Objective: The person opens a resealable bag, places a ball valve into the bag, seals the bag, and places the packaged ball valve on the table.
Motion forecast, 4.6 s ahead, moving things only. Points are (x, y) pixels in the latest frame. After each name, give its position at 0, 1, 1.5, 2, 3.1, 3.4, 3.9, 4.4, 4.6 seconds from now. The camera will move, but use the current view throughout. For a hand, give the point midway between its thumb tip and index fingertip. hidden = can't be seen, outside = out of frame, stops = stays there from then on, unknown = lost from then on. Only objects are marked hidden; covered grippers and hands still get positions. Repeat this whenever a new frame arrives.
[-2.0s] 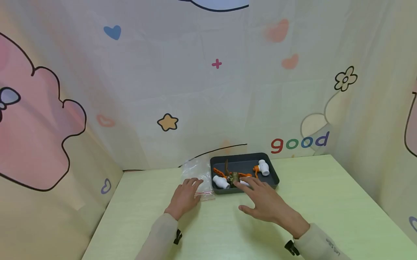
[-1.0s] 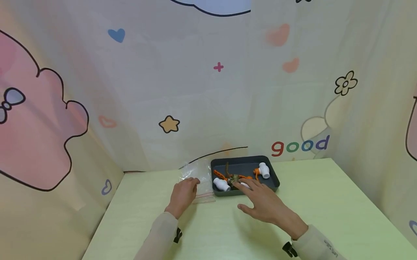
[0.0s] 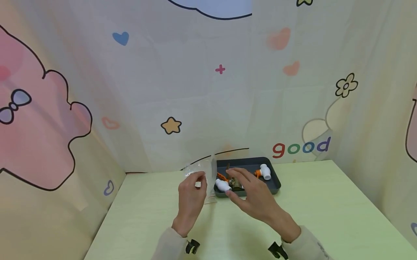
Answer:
clear resealable bag with red zip line: (202, 175) (223, 177) (224, 183) (225, 179) (223, 185) (220, 190) (217, 195) stops
left hand: (207, 173) (229, 179) (224, 182) (217, 183) (215, 184) (212, 184) (209, 185) stops
right hand: (226, 179) (231, 179) (239, 180) (245, 178) (240, 186) (237, 188) (242, 174) (238, 164) (236, 163)

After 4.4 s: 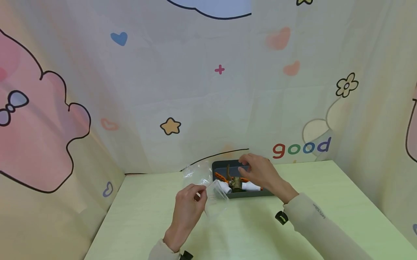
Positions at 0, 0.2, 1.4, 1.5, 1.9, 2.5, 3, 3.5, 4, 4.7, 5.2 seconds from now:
brass ball valve with lever handle: (235, 182) (235, 182) (235, 182) (235, 182) (235, 182) (235, 182) (235, 181) (235, 182) (237, 181) (237, 177) (237, 169)
right hand: (238, 165) (236, 163) (229, 163) (228, 163) (227, 164) (226, 165) (226, 169) (225, 166) (231, 167) (236, 164) (238, 161)

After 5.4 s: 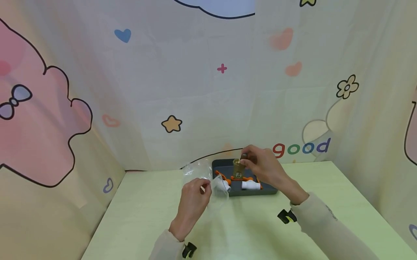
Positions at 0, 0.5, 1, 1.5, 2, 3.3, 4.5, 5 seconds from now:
brass ball valve with lever handle: (239, 166) (236, 163) (228, 173) (228, 178) (225, 183) (224, 206) (210, 208) (211, 207)
left hand: (212, 182) (212, 179) (215, 176) (217, 175) (218, 174) (219, 176) (206, 173) (206, 173)
right hand: (240, 159) (240, 158) (234, 168) (233, 174) (228, 178) (224, 192) (228, 188) (224, 197)

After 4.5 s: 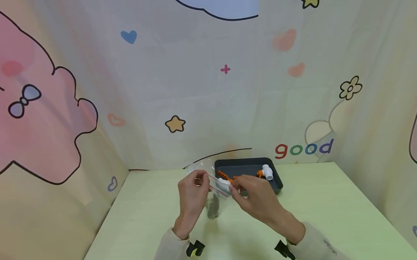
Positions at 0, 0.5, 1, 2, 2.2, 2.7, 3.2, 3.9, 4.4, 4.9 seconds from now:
clear resealable bag with red zip line: (217, 199) (218, 200) (220, 201) (231, 205) (231, 206) (234, 207) stops
brass ball valve with lever handle: (213, 207) (214, 206) (220, 210) (236, 218) stops
left hand: (209, 172) (209, 172) (209, 173) (216, 178) (225, 180) (235, 184) (233, 185) (231, 185) (229, 186) (226, 187)
right hand: (230, 187) (227, 196) (228, 191) (237, 185) stops

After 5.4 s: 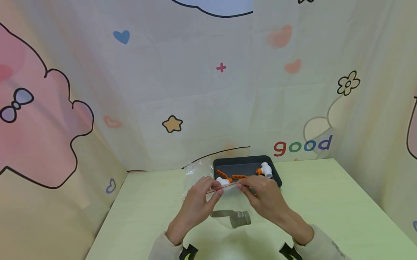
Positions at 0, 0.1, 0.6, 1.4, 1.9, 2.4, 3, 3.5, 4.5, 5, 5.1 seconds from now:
left hand: (223, 187) (222, 188) (221, 190) (220, 191) (222, 191) (218, 191) (216, 193) (212, 193) (208, 193) (213, 193) (215, 193)
right hand: (237, 183) (237, 183) (238, 183) (241, 182) (240, 183) (240, 182) (241, 182) (242, 182) (245, 180) stops

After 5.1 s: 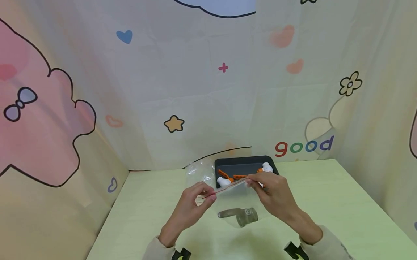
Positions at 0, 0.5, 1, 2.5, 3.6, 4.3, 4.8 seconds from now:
clear resealable bag with red zip line: (237, 204) (237, 204) (236, 204) (236, 204) (234, 206) (221, 217) (205, 232)
brass ball valve with lever handle: (244, 215) (244, 216) (242, 215) (243, 215) (240, 217) (223, 228) (206, 240)
left hand: (217, 193) (219, 191) (221, 189) (212, 191) (207, 193) (196, 200) (182, 210)
right hand: (246, 179) (245, 179) (243, 179) (245, 179) (248, 181) (240, 193) (226, 207)

